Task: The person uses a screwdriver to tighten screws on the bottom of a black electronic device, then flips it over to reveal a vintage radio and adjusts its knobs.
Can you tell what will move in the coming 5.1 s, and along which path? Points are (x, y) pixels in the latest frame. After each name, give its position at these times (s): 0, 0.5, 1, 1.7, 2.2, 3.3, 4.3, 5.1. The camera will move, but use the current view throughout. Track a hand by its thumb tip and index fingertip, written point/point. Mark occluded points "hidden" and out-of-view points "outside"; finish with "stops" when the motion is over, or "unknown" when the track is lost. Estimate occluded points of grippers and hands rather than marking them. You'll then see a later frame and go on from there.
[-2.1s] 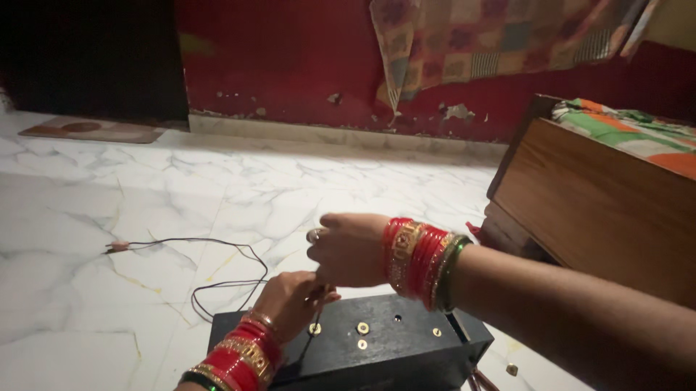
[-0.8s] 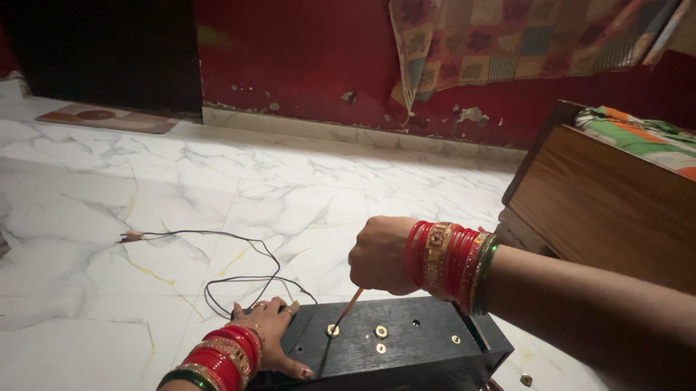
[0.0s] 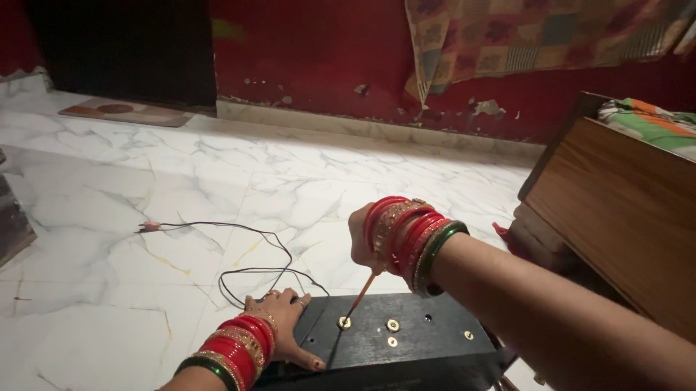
orange-shaft screwdriver with green handle: (370, 280) (371, 283) (374, 282) (418, 277) (420, 295) (525, 378) outside outside
brass hex-head screw: (539, 379) (539, 379) (539, 379) (539, 379) hidden hidden hidden (508, 307)
left hand: (321, 374)/(304, 302) (317, 372)/(300, 295) (319, 374)/(301, 301) (346, 332)/(341, 308) (338, 327)/(341, 320) (402, 351)/(392, 296) (394, 363)/(390, 300) (402, 364)/(394, 298)
right hand: (376, 264)/(385, 259) (393, 274)/(399, 271) (396, 256)/(399, 263) (435, 285)/(433, 280) (435, 304)/(436, 301) (531, 386)/(528, 386) (544, 384)/(540, 378) (512, 307)/(505, 303)

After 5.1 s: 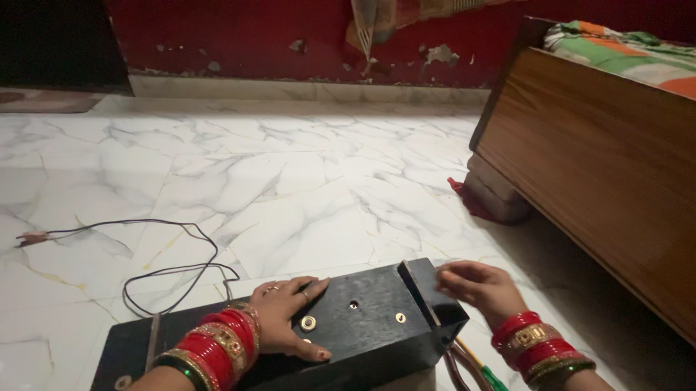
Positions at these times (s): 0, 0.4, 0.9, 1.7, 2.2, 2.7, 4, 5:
brass hex-head screw: (440, 278) (351, 300) (351, 301) (355, 305) (353, 305) (355, 303) (346, 300) (344, 301)
left hand: (323, 362)/(321, 284) (325, 362)/(323, 279) (327, 361)/(326, 279) (328, 365)/(327, 280) (329, 363)/(328, 280) (330, 359)/(329, 282) (349, 332)/(349, 305) (349, 335)/(350, 300)
right hand: (448, 276)/(442, 272) (357, 297)/(356, 298) (359, 293)/(366, 300) (370, 295)/(375, 300) (372, 295)/(366, 297) (369, 292)/(366, 297) (360, 298)/(357, 300) (364, 295)/(359, 299)

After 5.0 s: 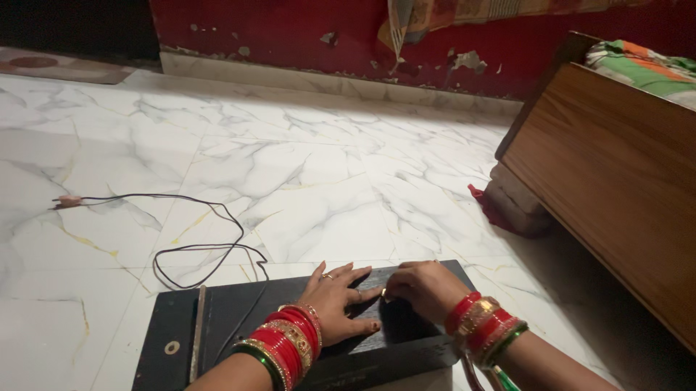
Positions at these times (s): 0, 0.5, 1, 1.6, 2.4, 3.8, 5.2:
left hand: (380, 327)/(379, 294) (379, 326)/(374, 297) (378, 329)/(374, 299) (378, 320)/(382, 301) (376, 307)/(378, 288) stops

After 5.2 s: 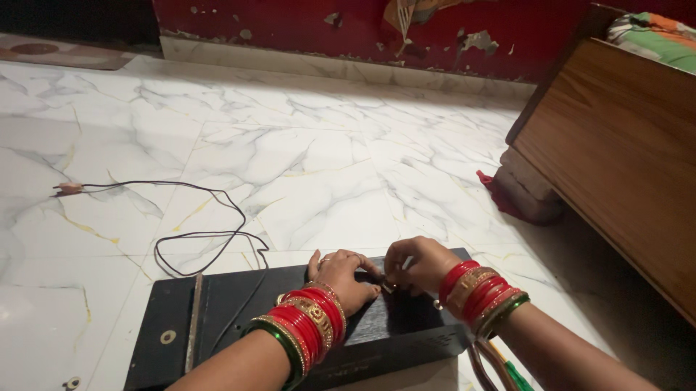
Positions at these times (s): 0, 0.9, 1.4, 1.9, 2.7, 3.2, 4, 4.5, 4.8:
brass hex-head screw: (388, 286) (389, 285) (393, 285) (392, 282) hidden hidden hidden (403, 279) hidden
left hand: (380, 293)/(376, 283) (380, 292)/(379, 280) (387, 358)/(368, 256) (385, 350)/(369, 258) stops
right hand: (396, 277)/(388, 274) (396, 283)/(392, 282) (398, 281)/(394, 283) (397, 279)/(395, 280) (390, 285)/(402, 279) (384, 275)/(405, 291) (393, 286)/(393, 278) (391, 285)/(404, 275) (389, 285)/(413, 288)

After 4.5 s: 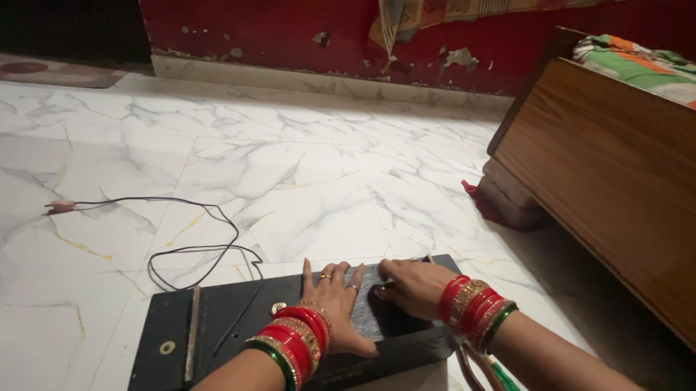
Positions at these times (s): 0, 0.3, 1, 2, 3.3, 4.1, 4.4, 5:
orange-shaft screwdriver with green handle: (490, 364) hidden hidden (479, 353) (475, 240) (451, 270) (444, 261) (440, 260)
right hand: (376, 292)/(388, 282) (374, 292)/(398, 295) (371, 289)/(389, 291) (478, 352)/(488, 348) (490, 270)/(484, 248) (487, 265)/(465, 254) (473, 256)/(457, 246) (472, 247)/(454, 243)

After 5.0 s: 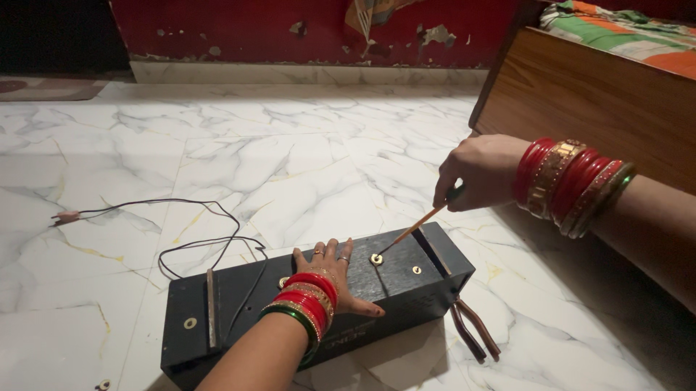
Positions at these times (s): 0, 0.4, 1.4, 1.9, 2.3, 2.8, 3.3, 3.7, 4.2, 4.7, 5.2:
orange-shaft screwdriver with green handle: (424, 219) (424, 219) (415, 210) (418, 213) (421, 215) (419, 216) (419, 215) (419, 214) (418, 214) (410, 215) (405, 205)
left hand: (378, 319)/(347, 242) (378, 319)/(347, 242) (377, 320)/(346, 242) (377, 320)/(345, 243) (378, 318)/(345, 243) (378, 321)/(345, 244) (378, 321)/(345, 245) (379, 322)/(346, 245) (379, 320)/(345, 243) (407, 239)/(394, 222) (403, 225)/(396, 222)
right hand: (452, 206)/(437, 206) (450, 207)/(435, 205) (426, 197)/(426, 201) (434, 198)/(431, 204) (437, 201)/(433, 206) (433, 200)/(431, 205) (435, 200)/(432, 206) (434, 198)/(431, 203) (432, 199)/(432, 204) (422, 201)/(428, 204) (417, 193)/(415, 194)

